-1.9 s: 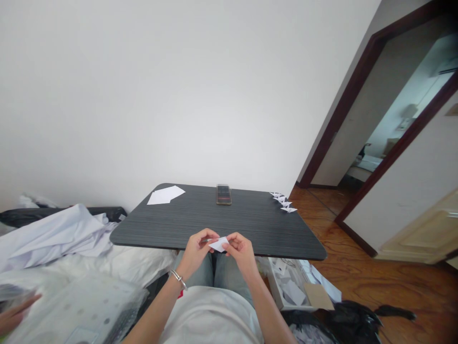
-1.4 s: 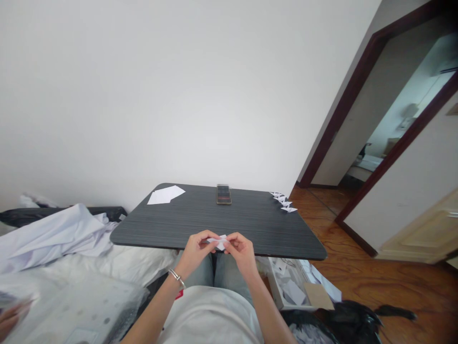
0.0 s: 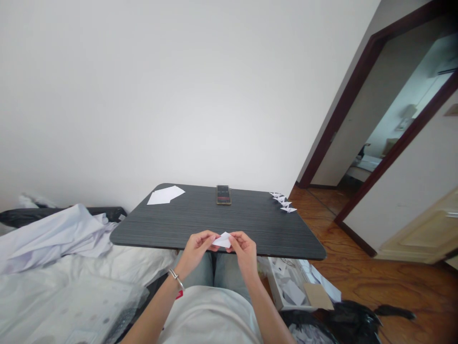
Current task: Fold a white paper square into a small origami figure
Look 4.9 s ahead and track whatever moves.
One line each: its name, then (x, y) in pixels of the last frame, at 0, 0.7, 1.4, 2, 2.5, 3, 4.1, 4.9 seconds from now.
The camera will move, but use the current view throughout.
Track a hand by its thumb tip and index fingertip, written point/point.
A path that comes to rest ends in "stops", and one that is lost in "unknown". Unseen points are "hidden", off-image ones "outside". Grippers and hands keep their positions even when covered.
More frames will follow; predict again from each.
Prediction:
left hand: (217, 237)/(222, 239) (222, 247)/(224, 240) (220, 246)/(221, 234) (220, 244)/(221, 231) stops
right hand: (230, 237)/(228, 237) (232, 236)/(231, 234) (232, 236)/(230, 232) (226, 242)/(224, 235) (224, 243)/(222, 243) (226, 240)/(227, 245) (227, 238)/(225, 247) (228, 238)/(228, 242)

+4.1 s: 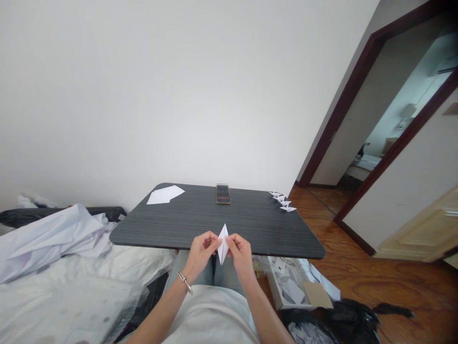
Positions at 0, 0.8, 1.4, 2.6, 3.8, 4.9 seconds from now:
left hand: (223, 240)/(220, 246) (221, 241)/(221, 240) (221, 242)/(228, 235) (224, 244)/(225, 235) stops
right hand: (227, 237)/(225, 247) (228, 237)/(228, 241) (229, 237)/(225, 238) (227, 238)/(228, 233) (226, 241)/(226, 232) (227, 238)/(224, 235)

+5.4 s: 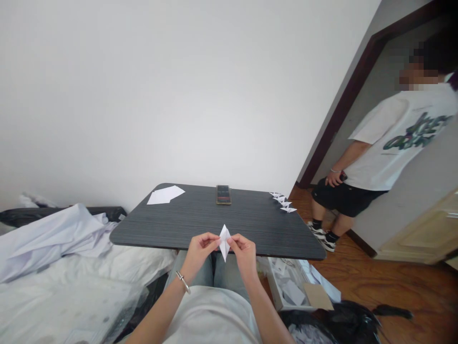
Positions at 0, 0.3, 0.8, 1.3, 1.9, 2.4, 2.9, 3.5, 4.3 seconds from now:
left hand: (222, 242)/(222, 242) (222, 241)/(220, 243) (221, 240)/(219, 235) (221, 237)/(219, 246) (216, 235)/(215, 240) (217, 235)/(218, 238) (216, 235)/(214, 241) (215, 234)/(213, 239) (219, 239)/(217, 236)
right hand: (228, 239)/(226, 243) (227, 239)/(230, 238) (226, 239)/(230, 232) (224, 240)/(223, 249) (218, 245)/(218, 253) (218, 246)/(218, 254) (217, 246)/(219, 254) (228, 237)/(227, 243) (228, 241)/(227, 235)

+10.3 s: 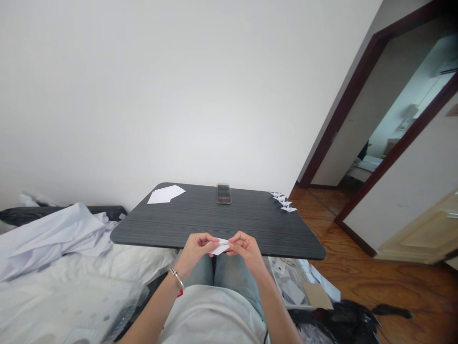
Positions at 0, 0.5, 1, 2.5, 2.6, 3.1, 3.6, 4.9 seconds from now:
right hand: (229, 243)/(230, 244) (234, 238)/(231, 241) (226, 242)/(225, 245) (223, 245)/(222, 249) (225, 246)/(222, 245) (226, 245)/(226, 246) stops

